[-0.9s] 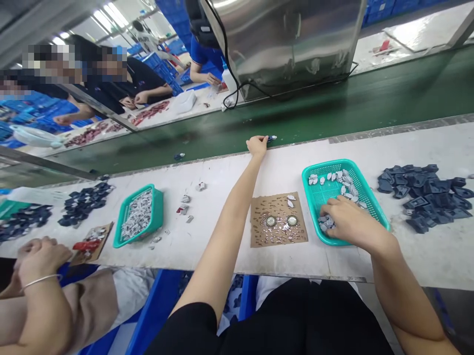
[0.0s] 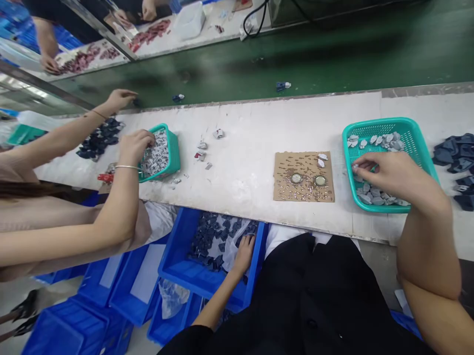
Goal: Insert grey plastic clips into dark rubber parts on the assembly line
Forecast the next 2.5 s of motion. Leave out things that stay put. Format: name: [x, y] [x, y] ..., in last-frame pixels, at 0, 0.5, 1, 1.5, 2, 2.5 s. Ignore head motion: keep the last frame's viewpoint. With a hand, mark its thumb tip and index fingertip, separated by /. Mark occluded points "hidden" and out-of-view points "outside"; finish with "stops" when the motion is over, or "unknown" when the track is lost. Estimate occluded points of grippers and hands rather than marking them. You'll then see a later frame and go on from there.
dark rubber part: hidden hidden [266, 203] [305, 143] [297, 145] [295, 148]
grey plastic clip: [356, 169] [359, 156] [360, 160] [336, 166] [317, 177] [311, 174]
left hand: [253, 246]/[259, 239] [248, 251]/[251, 238] [268, 218]/[266, 210] [312, 152]/[317, 138] [304, 144]/[312, 133] [308, 149]/[315, 143]
right hand: [353, 168]/[353, 169] [360, 157]/[353, 155] [354, 164]/[357, 163] [335, 174]/[335, 169] [328, 175]/[324, 179] [324, 172]/[317, 176]

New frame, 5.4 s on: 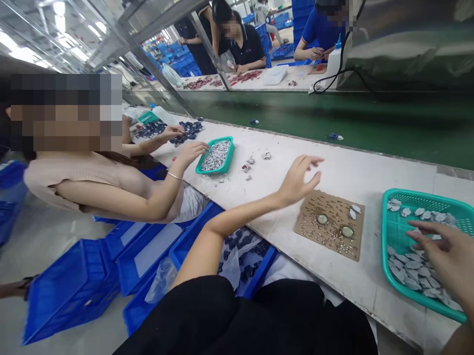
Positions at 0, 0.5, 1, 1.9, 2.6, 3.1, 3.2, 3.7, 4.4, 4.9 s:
dark rubber part: hidden hidden hidden [335, 187] [338, 194] [342, 198] [342, 200] [345, 213] [342, 215] [355, 188]
grey plastic clip: hidden [405, 226] [408, 226] [366, 221] [348, 224] [348, 223] [359, 219] [364, 220] [352, 218] [356, 165]
left hand: [316, 173]/[318, 163] [258, 262]/[263, 260] unknown
right hand: [410, 228]/[407, 231] [402, 226]/[392, 214] [404, 224]/[388, 214] [366, 221]/[363, 216] [361, 227]/[348, 225] [359, 226]/[343, 222] [364, 220]/[350, 213] [365, 217]/[357, 213] [366, 220]/[350, 218] [382, 219]/[382, 208]

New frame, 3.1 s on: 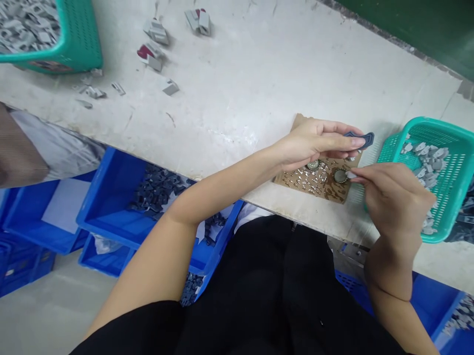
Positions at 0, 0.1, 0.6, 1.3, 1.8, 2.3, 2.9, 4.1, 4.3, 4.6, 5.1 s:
dark rubber part: [360, 140] [360, 143] [366, 167] [367, 173] [430, 126] outside hidden hidden hidden hidden hidden
grey plastic clip: [353, 175] [374, 172] [389, 177] [383, 179] [398, 72] outside hidden hidden hidden hidden hidden
dark rubber part: hidden hidden hidden hidden hidden hidden hidden [211, 215] [239, 218] [343, 160] [352, 143]
grey plastic clip: hidden hidden hidden hidden hidden hidden hidden [460, 197] [470, 202] [447, 199] [380, 187]
left hand: [362, 142]/[364, 142] [364, 147]/[365, 144] [373, 178]/[365, 166] [370, 187]/[358, 171] [379, 132]/[367, 123] outside unknown
right hand: [364, 177]/[345, 173] [378, 172]/[371, 166] [388, 171]/[397, 172] [391, 175]/[379, 178] [394, 168]/[397, 152] [375, 184]/[364, 187] [370, 198]/[363, 195] outside/[436, 185] outside/[454, 186] [457, 205]/[422, 189] [382, 190]/[369, 181]

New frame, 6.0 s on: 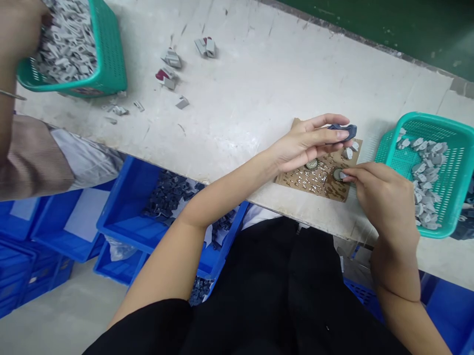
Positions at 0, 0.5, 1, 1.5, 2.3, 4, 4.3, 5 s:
dark rubber part: [344, 132] [362, 146] [380, 160] [378, 165] [456, 120] hidden hidden hidden
grey plastic clip: [345, 176] [387, 168] [387, 172] [382, 175] hidden hidden hidden hidden
grey plastic clip: hidden hidden hidden hidden hidden [443, 180] [448, 184] [428, 189]
left hand: [345, 133]/[353, 119] [356, 150]/[355, 145] [367, 174]/[360, 165] [366, 182]/[362, 170] [356, 131]/[351, 120] unknown
right hand: [351, 175]/[340, 176] [384, 166]/[379, 162] [383, 170]/[395, 164] [384, 172]/[376, 167] [382, 177]/[373, 178] [459, 183]/[420, 168] [467, 189]/[426, 170] [442, 191]/[405, 178]

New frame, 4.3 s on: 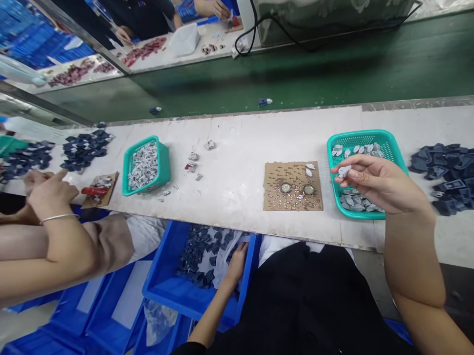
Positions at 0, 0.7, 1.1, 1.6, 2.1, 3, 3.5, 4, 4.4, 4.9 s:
dark rubber part: hidden [254, 214] [295, 163] [288, 153] [292, 156] [299, 157] [307, 180] [306, 183] [306, 183] [302, 171]
grey plastic clip: [344, 172] [337, 179] [331, 177] [319, 181] [317, 186] [323, 178] [329, 179] [323, 182] [317, 183] [313, 168]
right hand: [344, 172]/[337, 167] [334, 178]/[327, 177] [327, 175]/[322, 172] [318, 178]/[312, 176] [317, 181]/[310, 186] [317, 175]/[311, 177] [322, 173]/[313, 176] [321, 176]/[308, 178] [317, 175]/[303, 180] [320, 170]/[316, 160]

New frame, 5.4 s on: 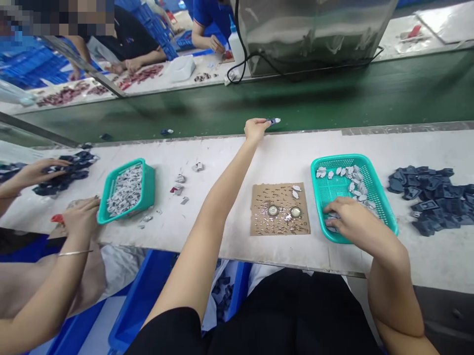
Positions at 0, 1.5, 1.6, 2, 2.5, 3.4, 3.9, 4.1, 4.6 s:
dark rubber part: [271, 121] [245, 134] [245, 134] [245, 134] [245, 134] [245, 134] [245, 134] [245, 134] hidden
grey plastic clip: [277, 120] [252, 134] [252, 134] [252, 134] [252, 134] [252, 134] [252, 134] [252, 134] hidden
dark rubber part: hidden hidden hidden hidden hidden [262, 187] [273, 193] [277, 192] [283, 188]
grey plastic clip: hidden hidden hidden [335, 204] [324, 200] [301, 209] [300, 211] [299, 211] [296, 212]
right hand: [334, 215]/[324, 214] [335, 217]/[334, 219] [334, 213]/[334, 216] [333, 206]/[332, 199] [321, 200]/[318, 193] [302, 205]/[298, 210] [300, 204]/[298, 212] [301, 204]/[298, 211] [296, 208]/[296, 211]

